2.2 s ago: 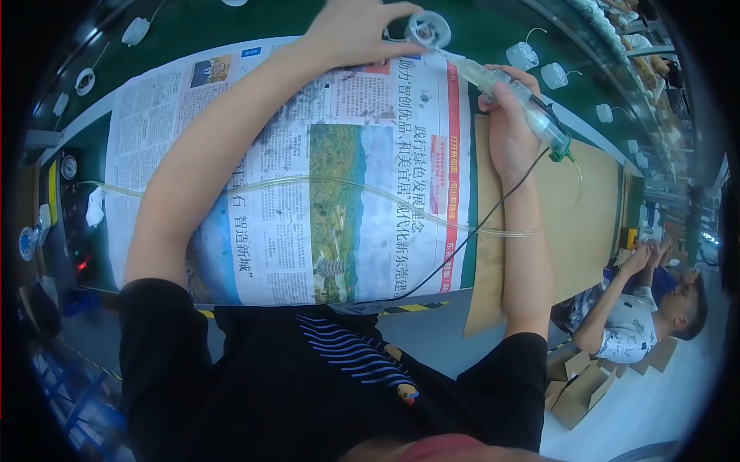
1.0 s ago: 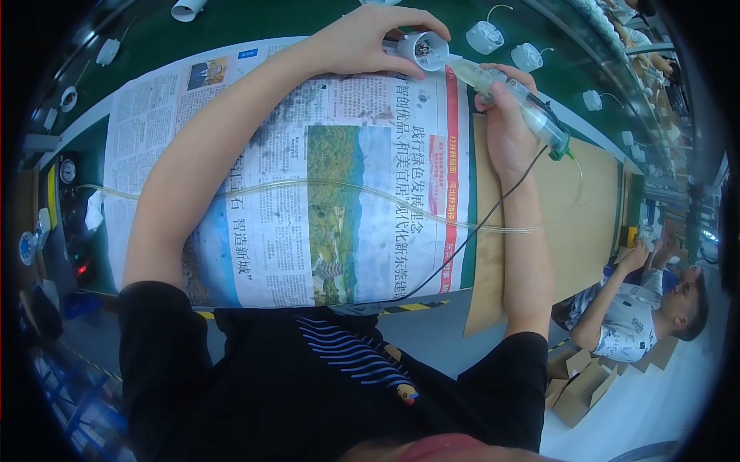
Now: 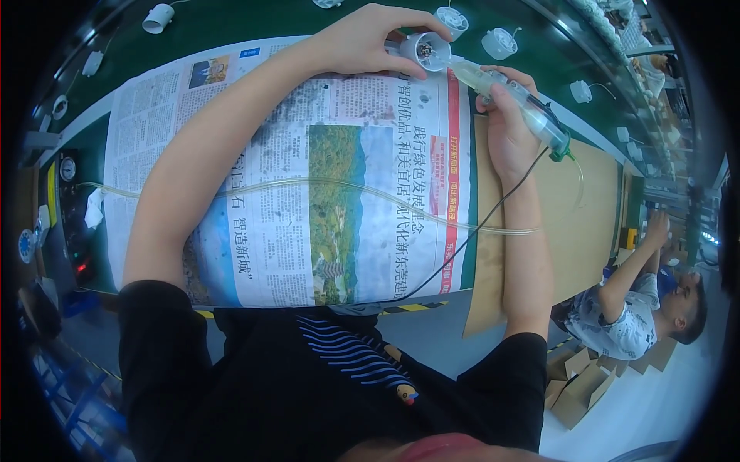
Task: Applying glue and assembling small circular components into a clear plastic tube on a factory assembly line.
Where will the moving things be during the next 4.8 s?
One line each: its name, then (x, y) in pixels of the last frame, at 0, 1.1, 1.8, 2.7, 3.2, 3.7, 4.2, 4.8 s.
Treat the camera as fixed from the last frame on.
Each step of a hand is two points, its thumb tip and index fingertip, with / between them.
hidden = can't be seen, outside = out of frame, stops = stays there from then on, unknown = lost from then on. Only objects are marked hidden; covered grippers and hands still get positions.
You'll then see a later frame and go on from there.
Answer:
white round plastic housing: (428, 51) hidden hidden (217, 6) stops
white round plastic housing: (450, 22) (403, 14) (423, 50) (426, 53) (426, 52) (222, 11) stops
white round plastic housing: (498, 44) (498, 44) (498, 44) (498, 44) (498, 44) (375, 2) (425, 52) (429, 57)
left hand: (420, 75)/(445, 36) (394, 24)/outside (415, 72)/(440, 31) (419, 74)/(446, 36) (419, 75)/(444, 37) (390, 13)/outside (419, 66)/(443, 33) (414, 76)/(433, 40)
right hand: (496, 86)/(499, 69) (502, 86)/(503, 69) (505, 89)/(503, 69) (495, 88)/(500, 71) (493, 88)/(499, 71) (506, 87)/(508, 70) (517, 91)/(512, 71) (504, 92)/(506, 74)

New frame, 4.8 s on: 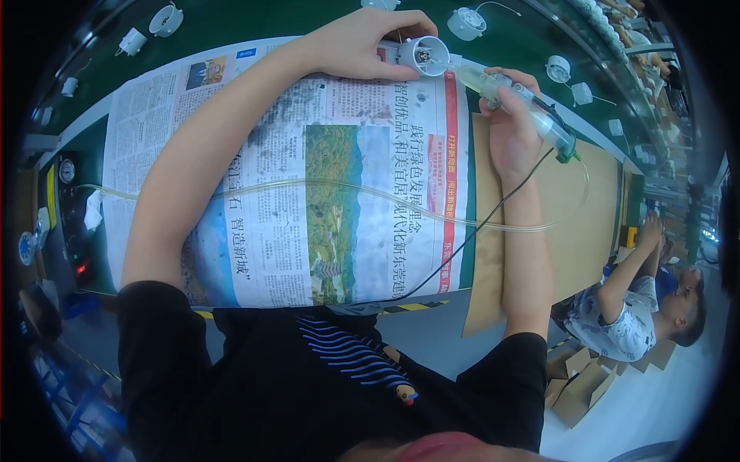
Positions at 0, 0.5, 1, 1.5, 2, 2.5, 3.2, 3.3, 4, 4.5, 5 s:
white round plastic housing: (427, 55) (427, 57) (427, 56) (416, 37) hidden hidden (257, 3) stops
white round plastic housing: (466, 23) (466, 23) (466, 23) hidden hidden hidden (396, 7) (403, 12) (419, 52) (424, 56) (424, 56)
left hand: (412, 74)/(431, 38) (414, 76)/(433, 39) (413, 75)/(437, 38) (400, 54)/(428, 15) (383, 18)/outside (365, 8)/outside (396, 20)/outside (400, 27)/(410, 1) (413, 78)/(444, 43) (416, 80)/(451, 42) (416, 80)/(452, 42)

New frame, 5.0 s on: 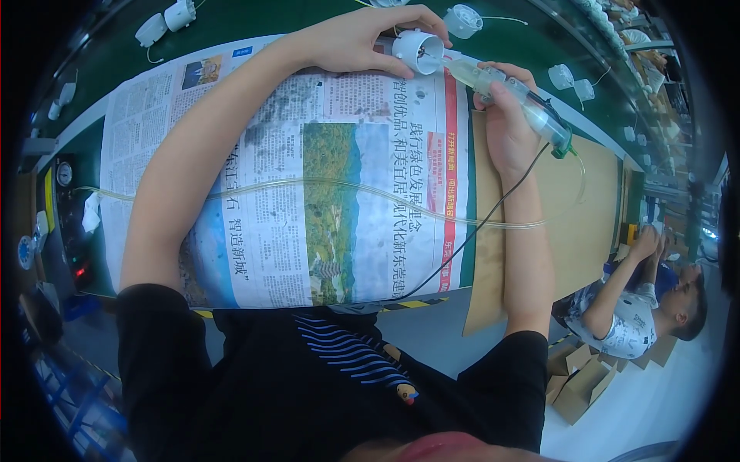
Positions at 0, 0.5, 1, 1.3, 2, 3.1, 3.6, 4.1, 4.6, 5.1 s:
white round plastic housing: (420, 52) (419, 52) outside hidden hidden hidden hidden hidden hidden hidden
white round plastic housing: (390, 1) (390, 1) (394, 17) (396, 28) (401, 53) (410, 54) (396, 21) hidden hidden hidden
left hand: (412, 75)/(448, 37) (405, 76)/(445, 42) (368, 5)/outside outside (413, 78)/(424, 42) (410, 92)/(434, 49) (389, 49)/(393, 5) outside (401, 69)/(429, 34) (404, 72)/(431, 36)
right hand: (495, 86)/(496, 66) (495, 86)/(497, 67) (501, 82)/(504, 65) (503, 83)/(502, 64) (514, 93)/(509, 69) (484, 85)/(489, 65) (489, 85)/(490, 65) (501, 87)/(498, 66) (492, 84)/(492, 65) (485, 84)/(487, 64)

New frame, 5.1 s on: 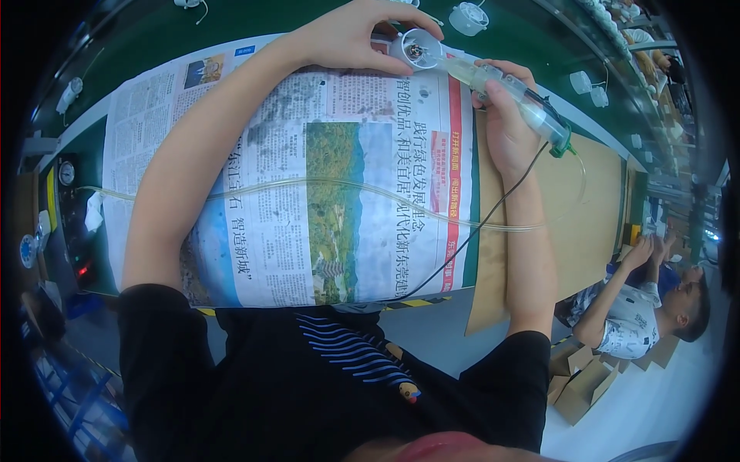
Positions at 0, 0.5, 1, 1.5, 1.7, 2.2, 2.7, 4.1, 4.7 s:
white round plastic housing: (417, 50) (415, 48) (412, 30) hidden hidden hidden hidden hidden (162, 12)
white round plastic housing: (405, 1) (405, 1) (405, 1) outside (426, 44) (423, 48) hidden hidden (152, 41)
white round plastic housing: (468, 17) (468, 17) (468, 17) (468, 17) (468, 17) (468, 17) (468, 17) outside (415, 54)
left hand: (409, 71)/(436, 36) (408, 72)/(435, 38) (408, 50)/(429, 19) (394, 4)/outside (427, 65)/(449, 18) (411, 69)/(443, 37) unknown
right hand: (491, 84)/(492, 64) (488, 84)/(493, 66) (500, 84)/(503, 66) (512, 87)/(509, 68) (517, 89)/(514, 69) (500, 85)/(501, 65) (497, 83)/(500, 65) (512, 86)/(508, 66) (492, 87)/(493, 67)

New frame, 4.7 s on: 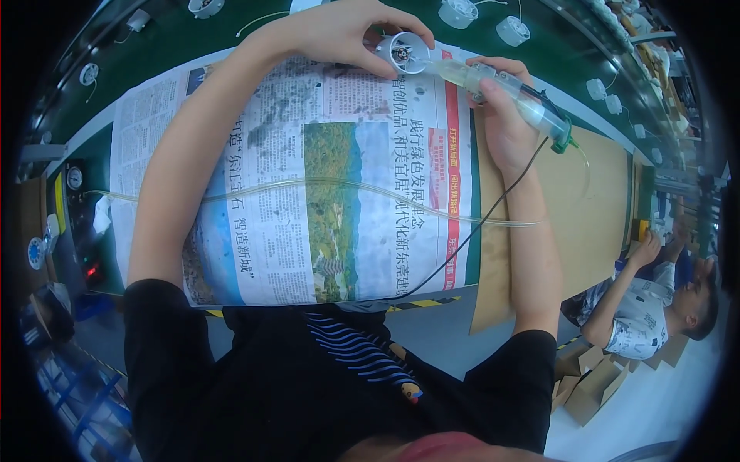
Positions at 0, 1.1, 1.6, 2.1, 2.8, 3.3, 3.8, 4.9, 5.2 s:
white round plastic housing: (406, 53) (397, 54) (349, 0) hidden hidden hidden (174, 12) stops
white round plastic housing: (458, 12) (458, 12) (458, 12) outside (408, 48) (408, 48) (403, 39) outside outside
white round plastic housing: (512, 31) (512, 31) (512, 31) (512, 31) (512, 31) hidden hidden (405, 52) (405, 52)
left hand: (388, 74)/(424, 43) (390, 75)/(427, 43) (360, 13)/outside (365, 11)/outside (396, 72)/(427, 33) (396, 73)/(425, 35) (390, 54)/(418, 14) (387, 69)/(420, 33) (387, 71)/(420, 33)
right hand: (486, 81)/(486, 62) (481, 82)/(484, 62) (499, 76)/(498, 59) (502, 81)/(500, 60) (484, 80)/(486, 60) stops

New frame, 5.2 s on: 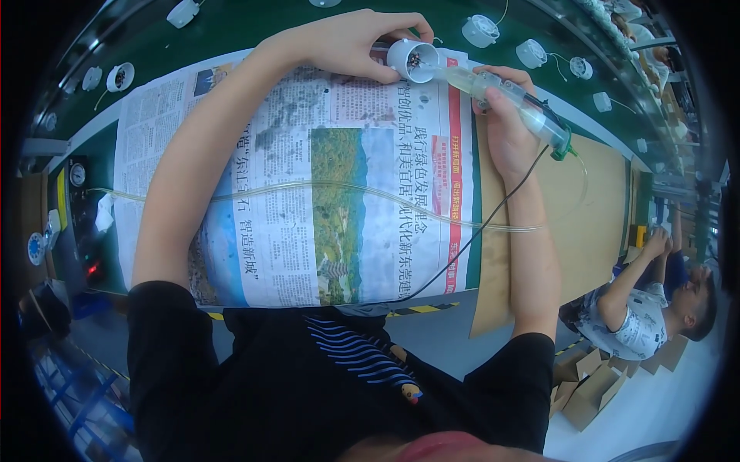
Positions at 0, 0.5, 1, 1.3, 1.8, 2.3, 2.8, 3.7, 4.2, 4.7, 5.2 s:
white round plastic housing: (414, 61) (416, 61) (414, 61) (409, 53) (325, 16) outside stops
white round plastic housing: (480, 30) (480, 30) (480, 30) (480, 30) (397, 8) (418, 39) (417, 57) (418, 56) (327, 13) outside outside
white round plastic housing: (531, 53) (531, 53) (531, 53) (531, 53) (531, 53) (531, 53) (531, 53) (531, 53) (531, 53) (403, 38) (409, 59)
left hand: (394, 78)/(426, 42) (395, 77)/(426, 43) (397, 78)/(426, 45) (381, 70)/(408, 39) (376, 25)/(414, 0) (402, 59)/(419, 27) (403, 78)/(429, 43) (409, 79)/(434, 41) (339, 15)/outside (392, 53)/(427, 23) (399, 85)/(434, 51)
right hand: (489, 91)/(491, 71) (487, 91)/(490, 71) (489, 90)/(491, 72) (490, 90)/(491, 71) (491, 89)/(490, 70) (511, 91)/(509, 71) (481, 91)/(483, 72) (480, 90)/(485, 71) (492, 86)/(492, 67) (502, 90)/(500, 69) (481, 87)/(486, 69)

